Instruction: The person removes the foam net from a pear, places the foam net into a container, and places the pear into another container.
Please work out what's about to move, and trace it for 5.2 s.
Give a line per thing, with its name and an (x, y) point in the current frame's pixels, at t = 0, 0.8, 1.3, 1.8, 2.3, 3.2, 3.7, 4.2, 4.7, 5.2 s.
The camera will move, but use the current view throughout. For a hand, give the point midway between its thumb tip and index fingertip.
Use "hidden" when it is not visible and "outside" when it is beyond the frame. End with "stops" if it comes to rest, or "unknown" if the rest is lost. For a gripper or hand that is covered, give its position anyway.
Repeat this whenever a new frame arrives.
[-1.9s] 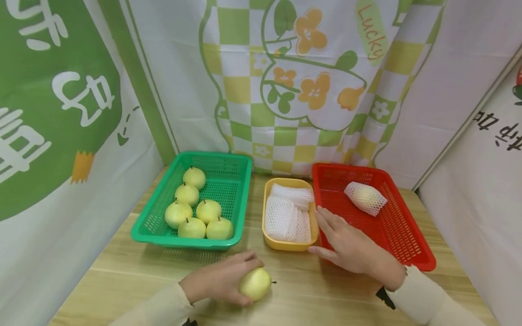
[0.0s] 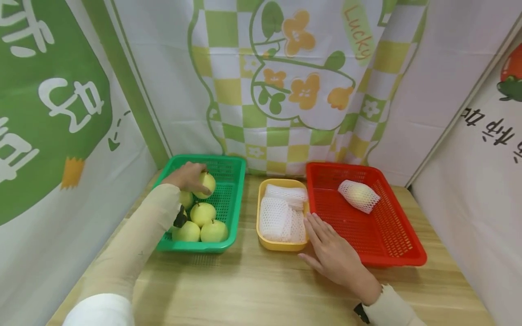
yellow-green pear: (360, 196) (360, 196) (360, 196) (360, 196) (360, 196) (358, 195) (355, 193) (342, 179) (306, 226) (280, 273)
white foam net sleeve: (359, 196) (359, 196) (359, 196) (359, 196) (359, 196) (355, 195) (350, 192) (337, 178) (301, 225) (276, 273)
left hand: (205, 182) (203, 188) (204, 184) (224, 227) (231, 242) stops
right hand: (294, 236) (295, 236) (294, 236) (295, 236) (295, 236) (346, 186) (346, 196) (334, 182) (297, 223) (275, 272)

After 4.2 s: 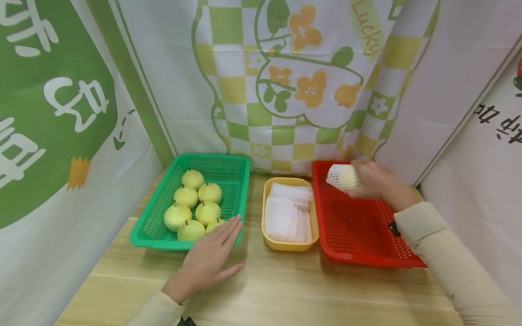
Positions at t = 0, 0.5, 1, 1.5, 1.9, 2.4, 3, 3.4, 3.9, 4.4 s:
yellow-green pear: (349, 178) (313, 227) (285, 274) (290, 278) (291, 280) (290, 278) (287, 281) (280, 281) (277, 281) (272, 281)
white foam net sleeve: (344, 177) (308, 226) (281, 274) (286, 278) (290, 280) (293, 279) (292, 280) (288, 281) stops
right hand: (341, 182) (303, 224) (280, 272) (283, 271) (288, 275) (288, 274) (290, 282) (288, 280) (287, 285) (279, 280)

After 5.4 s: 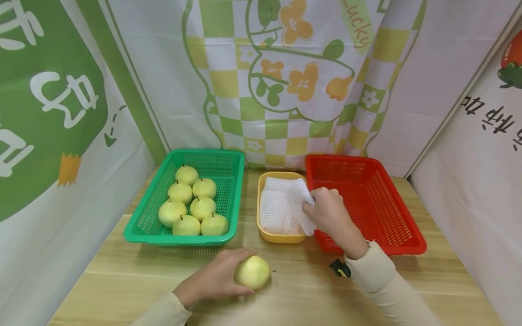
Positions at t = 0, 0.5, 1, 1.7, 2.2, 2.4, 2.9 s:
yellow-green pear: (253, 273) (253, 274) (255, 274) (255, 274) (256, 274) (253, 272) (229, 190)
left hand: (249, 270) (250, 271) (251, 271) (251, 271) (253, 270) (253, 268) (232, 199)
right hand: (300, 208) (284, 204) (282, 211) (300, 217) (298, 229) stops

